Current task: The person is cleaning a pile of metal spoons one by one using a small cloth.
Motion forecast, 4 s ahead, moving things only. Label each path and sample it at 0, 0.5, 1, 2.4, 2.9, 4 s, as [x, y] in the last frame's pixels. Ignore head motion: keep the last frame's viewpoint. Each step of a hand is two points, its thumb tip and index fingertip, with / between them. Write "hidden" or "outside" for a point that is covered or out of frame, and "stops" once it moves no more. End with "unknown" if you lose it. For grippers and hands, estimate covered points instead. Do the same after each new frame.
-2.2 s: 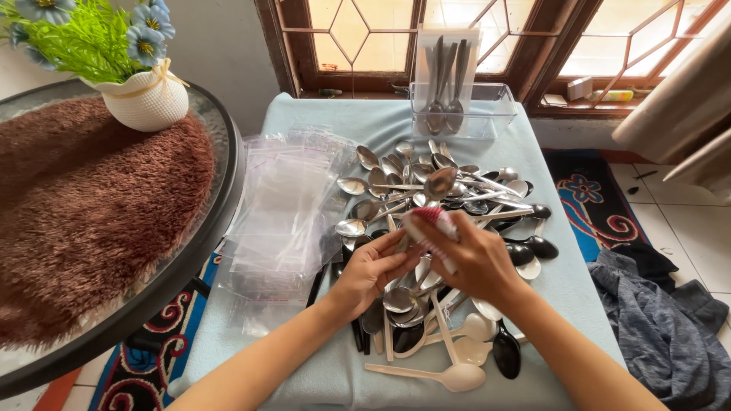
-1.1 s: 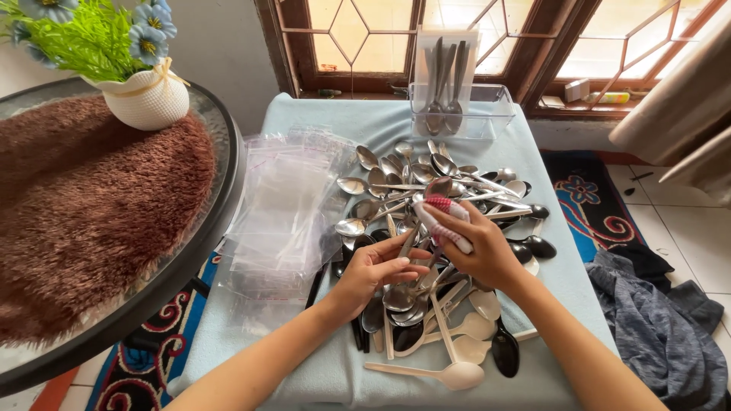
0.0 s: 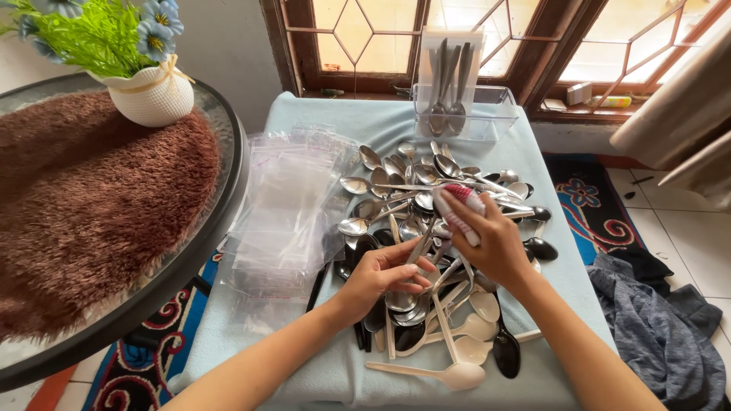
red and white checked cloth: [459, 209] [469, 202] [457, 211] [452, 209] [486, 205] [460, 220]
metal spoon: [427, 234] [426, 229] [423, 219] [419, 226] [415, 215] [429, 235]
left hand: [416, 268]/[426, 237] [413, 262]/[422, 231] [409, 257]/[417, 226] [401, 248]/[413, 230] [392, 238]/[403, 217] [407, 256]/[419, 237]
right hand: [453, 227]/[443, 196] [464, 219]/[456, 185] [450, 232]/[440, 198] [451, 236]/[435, 205] [485, 212]/[482, 177] [461, 236]/[443, 207]

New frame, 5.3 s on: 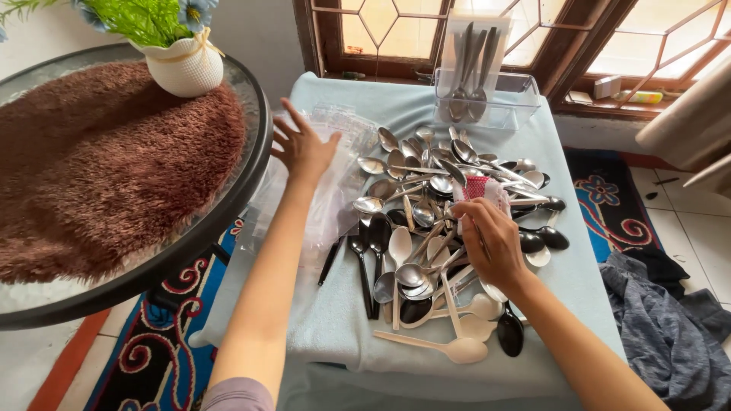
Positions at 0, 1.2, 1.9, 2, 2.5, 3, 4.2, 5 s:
red and white checked cloth: [483, 194] [478, 212] [485, 193] [483, 190] [471, 215] [475, 213] [474, 197] [477, 195]
metal spoon: [466, 192] [473, 185] [465, 185] [463, 187] [458, 183] [451, 187] [418, 204] [399, 186]
clear plastic zip bag: [311, 183] [375, 166] [414, 180] [415, 182] [423, 170] [417, 170] [414, 160] [401, 152]
left hand: [339, 138]/[283, 101] [429, 195]/[415, 117] [455, 226]/[486, 208] [471, 226]/[488, 224] [384, 162]/[382, 153] [380, 167]/[386, 145] [403, 191]/[407, 156] [384, 176]/[391, 150]
right hand: [465, 217]/[451, 214] [498, 203]/[485, 178] [460, 220]/[448, 218] [466, 214]/[462, 183] [491, 199]/[482, 185] [482, 205]/[475, 186] [451, 232]/[460, 211] [464, 236]/[446, 211]

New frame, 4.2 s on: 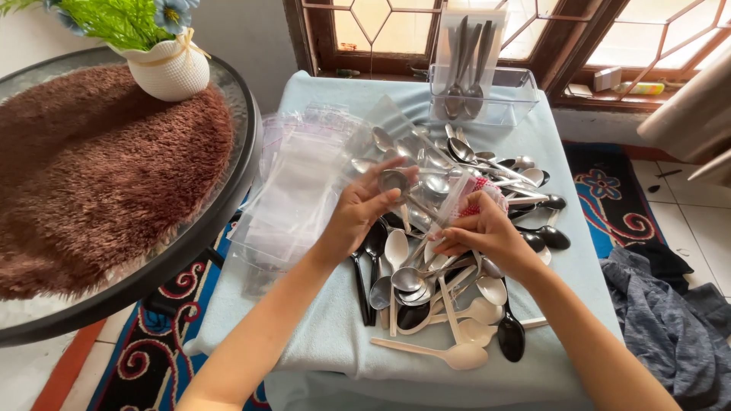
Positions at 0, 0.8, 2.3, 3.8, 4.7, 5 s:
red and white checked cloth: [473, 198] [476, 195] [477, 203] [535, 192] [531, 203] [502, 230]
metal spoon: [416, 205] [395, 188] [391, 198] [351, 204] stops
clear plastic zip bag: [409, 162] [396, 155] [421, 191] [365, 209] stops
metal spoon: hidden hidden hidden hidden [470, 164] [445, 152]
left hand: [399, 193]/[403, 157] [379, 178]/[386, 151] [403, 204]/[418, 195] [354, 185]/[340, 154] [386, 203]/[388, 180] [405, 204]/[407, 188]
right hand: [451, 234]/[459, 212] [463, 237]/[444, 213] [443, 252]/[424, 221] [555, 191]/[546, 173] [500, 169]/[499, 166] [479, 186]/[476, 183]

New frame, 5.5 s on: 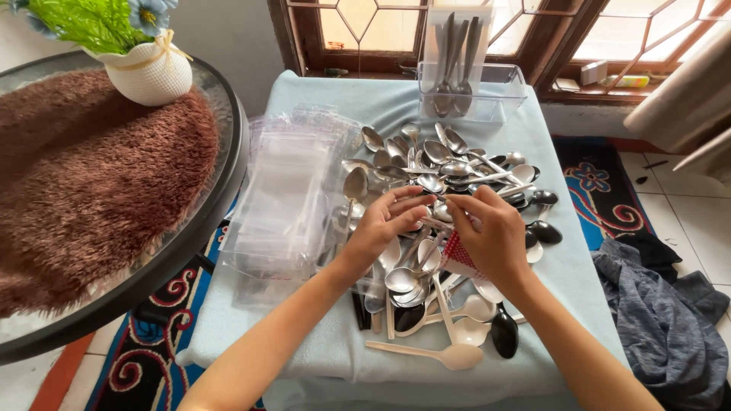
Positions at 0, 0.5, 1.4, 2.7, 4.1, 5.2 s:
red and white checked cloth: [461, 251] [480, 245] [488, 183] [460, 188] [435, 206] [433, 205]
metal spoon: [347, 217] [341, 244] stops
clear plastic zip bag: [348, 228] [330, 250] stops
metal spoon: [425, 192] [373, 182] [425, 207] [425, 206] stops
left hand: [426, 211]/[423, 187] [385, 192]/[395, 213] [416, 227]/[432, 209] [417, 224]/[431, 198] [414, 225]/[431, 206] [417, 221]/[430, 206]
right hand: [451, 203]/[446, 199] [488, 181]/[463, 186] [489, 179]/[497, 171] [461, 199]/[459, 170] [435, 225]/[429, 193] [435, 226]/[427, 194]

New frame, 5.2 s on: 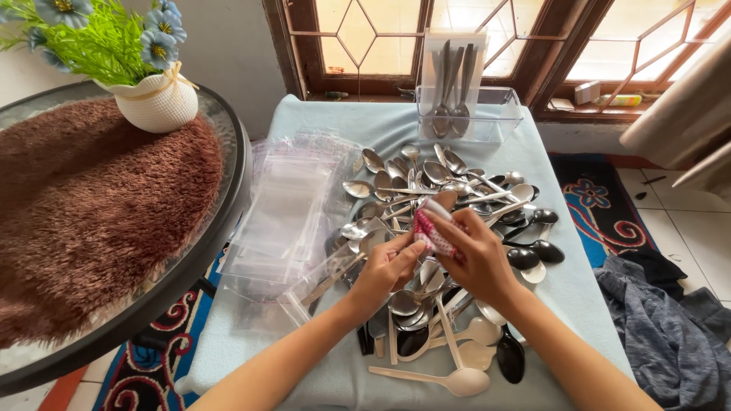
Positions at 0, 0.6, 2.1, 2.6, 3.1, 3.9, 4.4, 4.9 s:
red and white checked cloth: [434, 228] [436, 231] [414, 249] [404, 281] [425, 255] [400, 281] [407, 272] [415, 274]
left hand: [418, 245]/[431, 230] [412, 242]/[423, 222] [373, 218]/[423, 218] [365, 217]/[421, 214] [372, 219]/[430, 219] [364, 219]/[421, 214] stops
right hand: [436, 249]/[428, 217] [434, 248]/[429, 215] [422, 265]/[412, 238] [409, 288]/[389, 269] [425, 268]/[413, 241] [407, 295]/[386, 272] [412, 288]/[395, 261] [418, 289]/[399, 260]

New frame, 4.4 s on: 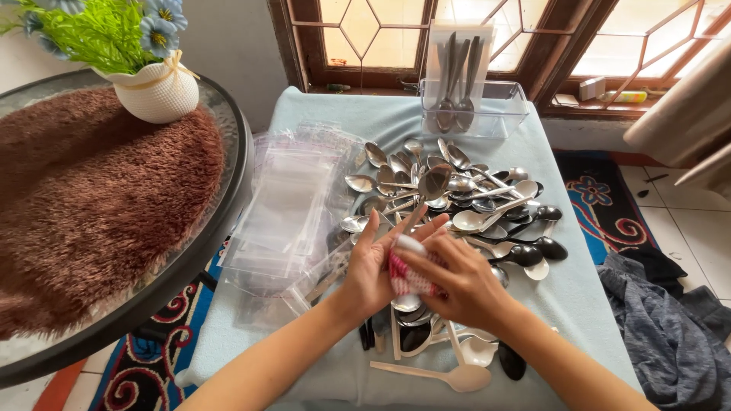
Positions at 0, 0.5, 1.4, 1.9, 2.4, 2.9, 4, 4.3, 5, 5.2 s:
red and white checked cloth: [410, 267] [418, 270] [421, 257] [408, 284] [409, 289] [409, 287] [454, 228] [464, 208] [453, 224] [463, 217]
metal spoon: [415, 213] [414, 214] [418, 217] [418, 219] [418, 222] [418, 222] [429, 228] [429, 229] stops
left hand: [367, 210]/[425, 207] [367, 213]/[423, 208] [376, 216]/[429, 213] [376, 213]/[428, 212] [374, 215]/[428, 212] [378, 217]/[426, 212] [423, 249]/[435, 224] [423, 247]/[438, 220] [428, 249]/[442, 225] [428, 253]/[443, 225]
right hand: [415, 283]/[399, 256] [421, 284]/[402, 255] [429, 276]/[411, 242] [416, 298]/[395, 271] [420, 304]/[391, 279] [418, 301]/[390, 276] [452, 243]/[440, 213] [470, 223]/[462, 191] [450, 239]/[442, 208] [465, 226]/[458, 197]

